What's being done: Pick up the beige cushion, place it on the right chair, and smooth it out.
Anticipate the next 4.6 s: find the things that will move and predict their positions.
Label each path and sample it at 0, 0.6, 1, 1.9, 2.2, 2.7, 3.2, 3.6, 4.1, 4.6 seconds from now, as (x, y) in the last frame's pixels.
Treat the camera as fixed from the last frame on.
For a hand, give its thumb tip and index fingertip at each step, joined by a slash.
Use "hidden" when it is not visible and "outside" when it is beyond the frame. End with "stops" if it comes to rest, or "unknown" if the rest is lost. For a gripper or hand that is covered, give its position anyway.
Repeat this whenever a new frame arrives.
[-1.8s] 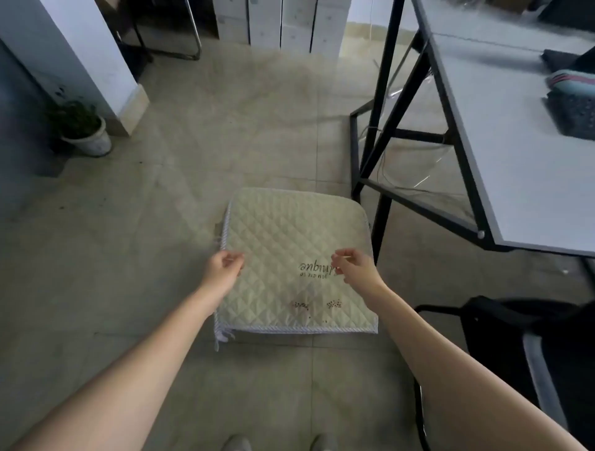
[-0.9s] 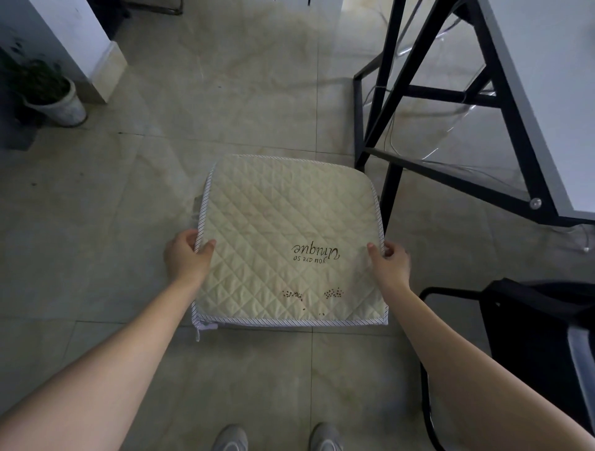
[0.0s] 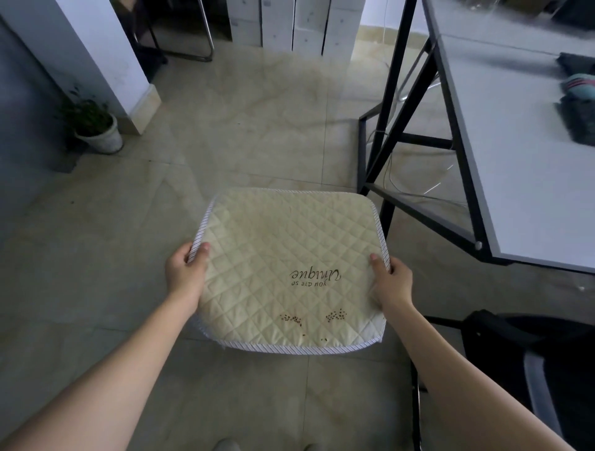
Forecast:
beige quilted cushion: (291, 267) (307, 302) (320, 361) outside outside hidden hidden outside outside outside
left hand: (206, 243)/(208, 253) (176, 280)/(179, 290) (158, 340)/(163, 354) outside outside unknown
right hand: (375, 252)/(369, 261) (421, 265)/(417, 287) (463, 318)/(471, 351) outside outside unknown

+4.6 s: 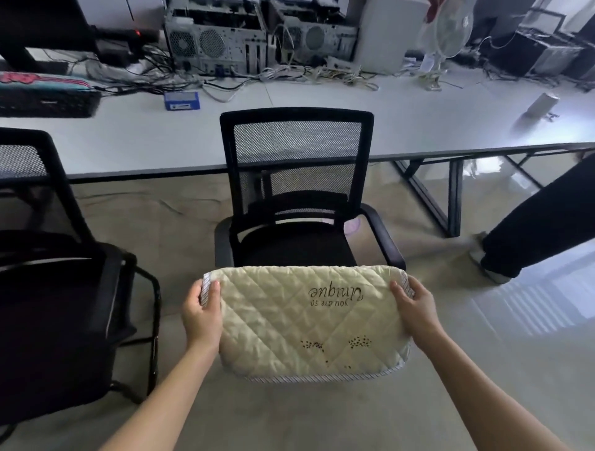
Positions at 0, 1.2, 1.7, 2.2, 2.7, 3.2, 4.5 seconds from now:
beige quilted cushion: (309, 305) (313, 270) (307, 282) (304, 275) stops
left hand: (215, 281)/(220, 284) (258, 271)/(250, 277) (256, 296)/(257, 309) (286, 266)/(272, 258) (279, 249)/(266, 239) (302, 276)/(295, 264) (282, 314)/(265, 310)
right hand: (391, 279)/(392, 276) (355, 255)/(356, 250) (347, 270)/(350, 267) (321, 251)/(321, 241) (306, 243)/(306, 232) (312, 273)/(311, 260) (350, 300)/(349, 286)

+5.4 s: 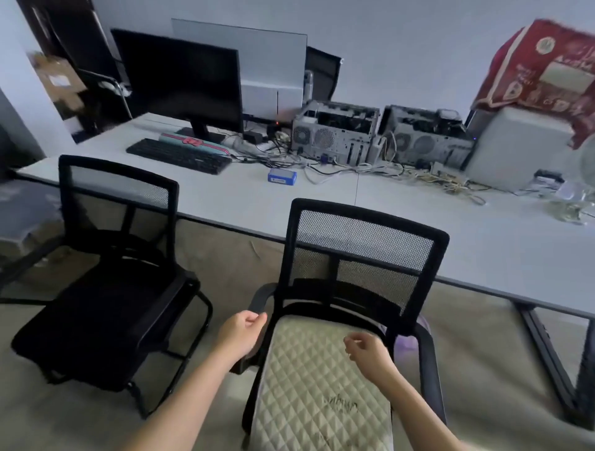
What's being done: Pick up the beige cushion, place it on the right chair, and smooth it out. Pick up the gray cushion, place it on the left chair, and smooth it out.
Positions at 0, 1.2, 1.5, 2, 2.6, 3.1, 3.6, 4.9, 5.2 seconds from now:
gray quilted cushion: (26, 206) (26, 206) (26, 206) (26, 206) (26, 206) (26, 206) (26, 206) (19, 214) (14, 215)
left hand: (264, 312)/(262, 321) outside outside outside outside outside outside outside outside
right hand: (346, 339)/(345, 340) outside outside outside outside outside outside (36, 203)/(34, 208) (33, 200)/(34, 206)

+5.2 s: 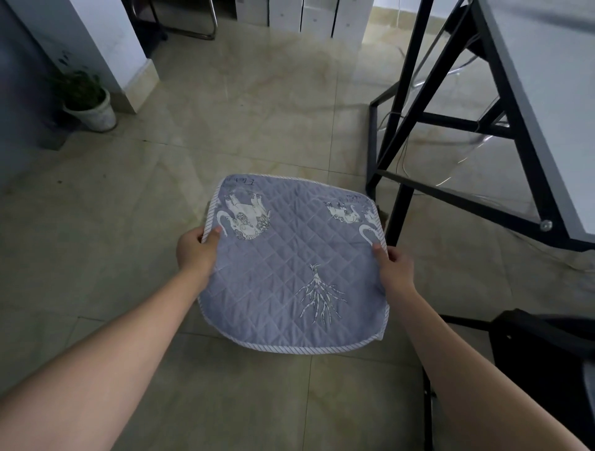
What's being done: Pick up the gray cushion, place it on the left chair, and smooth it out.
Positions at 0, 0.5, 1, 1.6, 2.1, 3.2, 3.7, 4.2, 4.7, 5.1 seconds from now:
gray quilted cushion: (296, 261) (301, 272) (320, 304) (413, 386) outside outside outside outside outside outside
left hand: (218, 226)/(221, 238) (201, 237)/(206, 249) (166, 259)/(171, 280) (147, 323)/(165, 371) unknown
right hand: (376, 241)/(372, 251) (401, 244)/(392, 254) (470, 265)/(459, 287) outside unknown

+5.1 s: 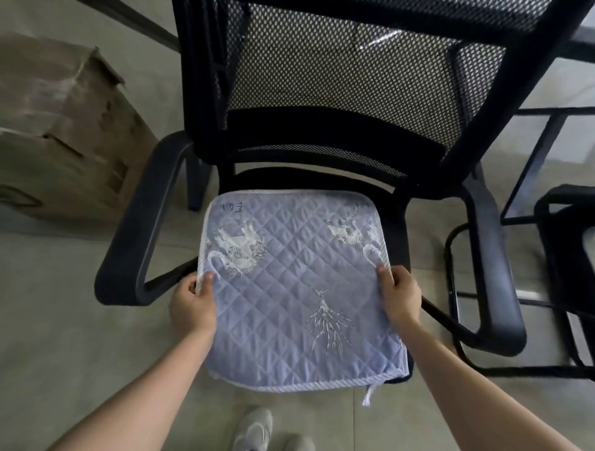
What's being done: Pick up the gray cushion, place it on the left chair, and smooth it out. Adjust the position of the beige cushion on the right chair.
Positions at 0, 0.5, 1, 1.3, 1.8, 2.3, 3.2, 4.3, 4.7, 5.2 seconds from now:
gray quilted cushion: (299, 286) (303, 270) stops
left hand: (207, 272)/(204, 279) (272, 238)/(255, 215) (282, 222)/(272, 195) (271, 216)/(258, 191) (265, 305)/(258, 275) (255, 346)/(238, 315) (287, 310)/(265, 300) outside outside outside
right hand: (384, 264)/(381, 278) (332, 226)/(336, 203) (312, 220)/(326, 198) (350, 218)/(363, 202) (337, 295)/(346, 275) (350, 342)/(361, 315) (436, 322)/(439, 364) unknown

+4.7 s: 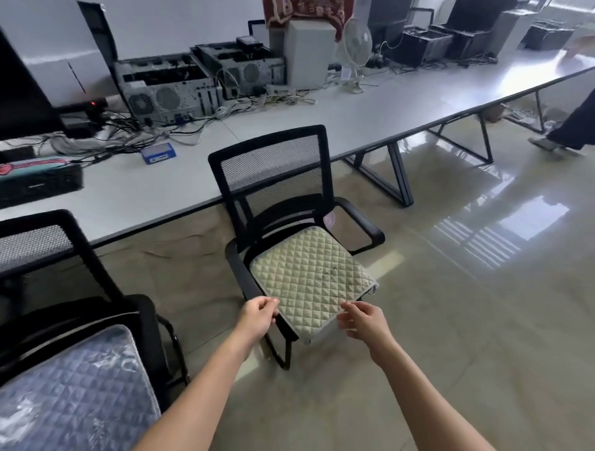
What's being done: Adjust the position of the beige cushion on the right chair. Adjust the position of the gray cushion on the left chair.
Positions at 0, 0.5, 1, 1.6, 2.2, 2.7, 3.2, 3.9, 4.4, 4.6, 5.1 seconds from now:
left hand: (275, 299)/(281, 307) (315, 258)/(321, 262) (314, 250)/(317, 255) (292, 277)/(298, 278) (274, 296)/(267, 302) (270, 291)/(270, 291) (268, 290)/(268, 290) (283, 248)/(279, 255) (256, 255)/(258, 262) (221, 283)/(228, 290) outside
right hand: (343, 305)/(338, 309) (374, 253)/(369, 257) (363, 234)/(360, 238) (345, 245)/(343, 250) (346, 253)/(347, 259) (345, 251)/(346, 255) (344, 251)/(346, 254) (336, 221)/(334, 224) (317, 220)/(313, 222) (292, 237)/(289, 240) (176, 346)/(177, 353)

